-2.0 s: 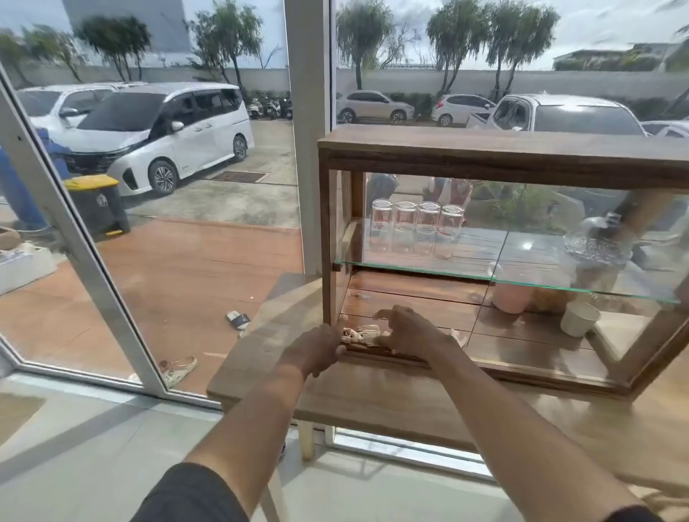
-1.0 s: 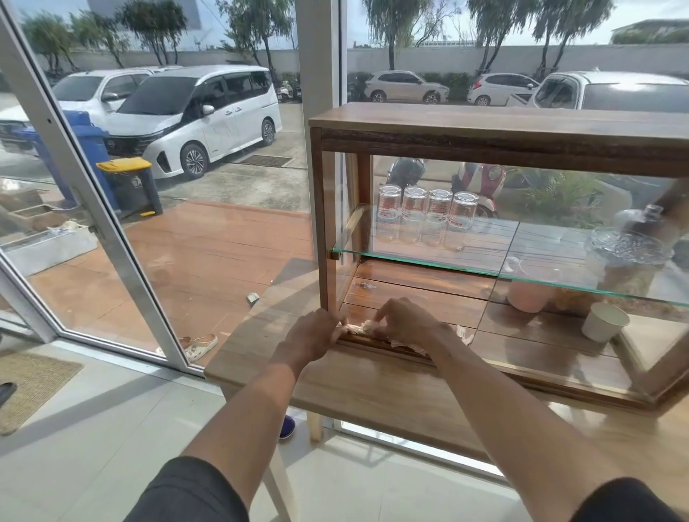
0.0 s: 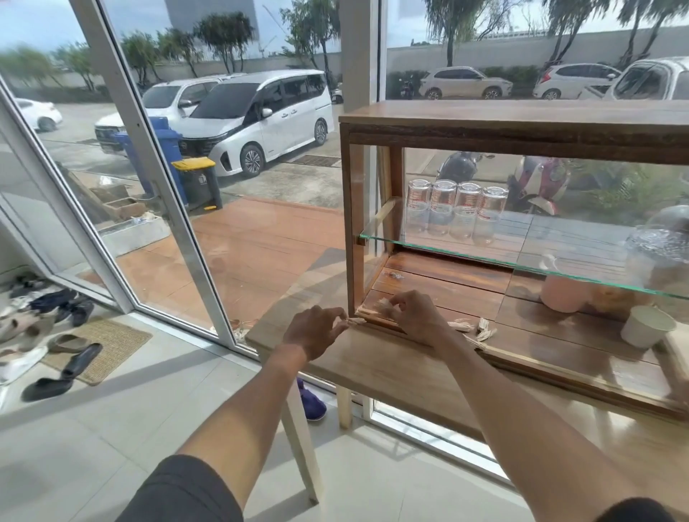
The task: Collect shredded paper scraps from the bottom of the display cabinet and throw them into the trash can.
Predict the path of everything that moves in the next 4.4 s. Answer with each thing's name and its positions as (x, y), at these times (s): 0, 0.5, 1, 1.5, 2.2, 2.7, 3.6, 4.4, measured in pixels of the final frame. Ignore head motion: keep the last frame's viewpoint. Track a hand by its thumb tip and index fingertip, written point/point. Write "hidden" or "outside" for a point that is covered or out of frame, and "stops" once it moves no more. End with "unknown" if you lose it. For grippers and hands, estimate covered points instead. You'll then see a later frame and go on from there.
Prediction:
crumpled paper scraps: (352, 322) (272, 351) (149, 475) outside outside outside hidden hidden
crumpled paper scraps: (385, 308) (290, 345) (153, 447) outside hidden hidden hidden hidden
crumpled paper scraps: hidden (444, 348) (444, 348) (444, 348) (444, 348) (444, 348) (444, 348) (434, 332)
left hand: (348, 322)/(346, 316) (245, 365)/(246, 362) (94, 501)/(96, 502) outside outside (55, 478)/(61, 471) (350, 342)/(348, 336) (412, 331)/(410, 314)
right hand: (381, 309)/(386, 309) (279, 345)/(290, 349) (144, 448)/(162, 451) outside outside (134, 436)/(137, 427) (395, 360)/(395, 351) (429, 337)/(439, 330)

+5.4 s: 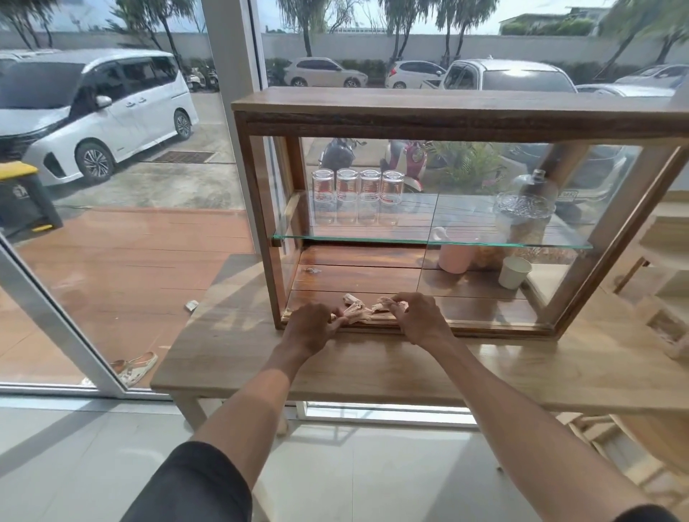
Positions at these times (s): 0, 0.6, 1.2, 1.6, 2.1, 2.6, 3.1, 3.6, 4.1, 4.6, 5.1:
crumpled paper scraps: (350, 313) (342, 306) (333, 311) (335, 312) (318, 318) (269, 356) (112, 447) outside outside outside outside
crumpled paper scraps: (385, 307) (380, 305) (375, 310) (374, 309) (355, 317) (307, 348) (132, 442) outside outside hidden hidden
left hand: (347, 320)/(346, 317) (339, 313)/(334, 312) (329, 314)/(323, 299) (330, 315)/(328, 311) (312, 322)/(308, 322) (265, 366)/(260, 366) (82, 473)/(80, 481) outside outside outside outside
right hand: (383, 300)/(388, 305) (377, 303)/(379, 308) (382, 310)/(380, 298) (380, 310)/(384, 302) (348, 314)/(356, 317) (298, 350)/(302, 352) (128, 448)/(154, 449) outside outside outside outside

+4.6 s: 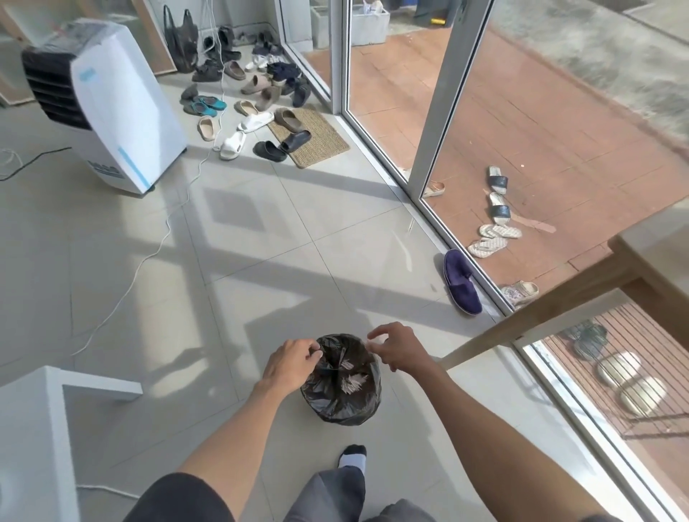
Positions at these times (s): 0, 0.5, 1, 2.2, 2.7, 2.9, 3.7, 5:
left hand: (320, 351)/(319, 349) (368, 260)/(366, 263) (561, 239)/(556, 243) outside outside outside outside outside
right hand: (369, 344)/(370, 341) (439, 271)/(435, 270) (639, 287)/(632, 279) outside outside outside outside outside

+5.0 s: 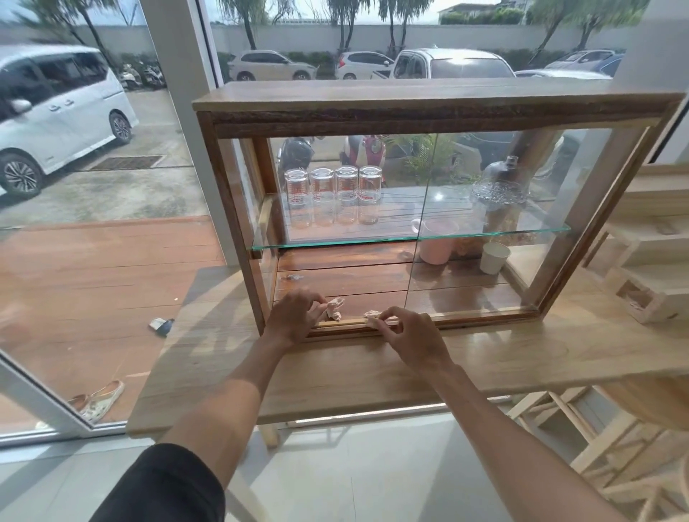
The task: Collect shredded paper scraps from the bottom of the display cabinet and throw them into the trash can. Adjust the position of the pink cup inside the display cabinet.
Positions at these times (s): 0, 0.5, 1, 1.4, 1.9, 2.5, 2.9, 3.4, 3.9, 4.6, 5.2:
small paper scraps: (334, 309) (341, 310) (340, 311) (331, 311) (263, 351) outside outside outside outside hidden hidden
small paper scraps: (374, 317) (375, 317) (379, 323) (374, 328) (297, 360) outside outside outside hidden hidden hidden
left hand: (325, 304)/(325, 305) (329, 316)/(335, 292) (343, 311)/(347, 304) (331, 311)/(330, 302) (260, 359)/(259, 350) outside outside outside outside outside (318, 369)/(307, 355)
right hand: (373, 322)/(379, 323) (370, 322)/(375, 304) (372, 320)/(375, 318) (364, 323)/(370, 324) (286, 352)/(293, 354) (114, 516)/(137, 515) outside outside outside (26, 503)/(25, 500) (398, 295)/(392, 296)

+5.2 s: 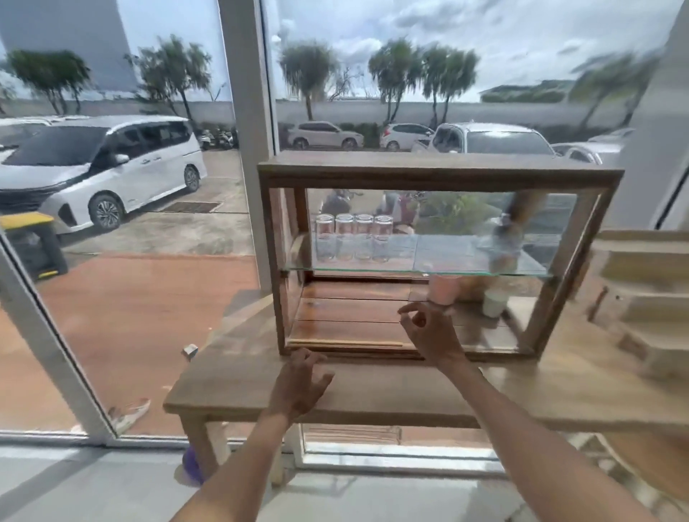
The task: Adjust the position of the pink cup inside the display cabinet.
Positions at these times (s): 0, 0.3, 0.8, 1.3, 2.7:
sliding glass cabinet door: (481, 271) (481, 271) (481, 271) (494, 271) (388, 272)
left hand: (332, 376)/(325, 364) (363, 379)/(351, 364) stops
right hand: (403, 318)/(398, 318) (494, 300)/(501, 280) (427, 327)/(455, 284) (523, 309)/(542, 284) (410, 320)/(433, 293)

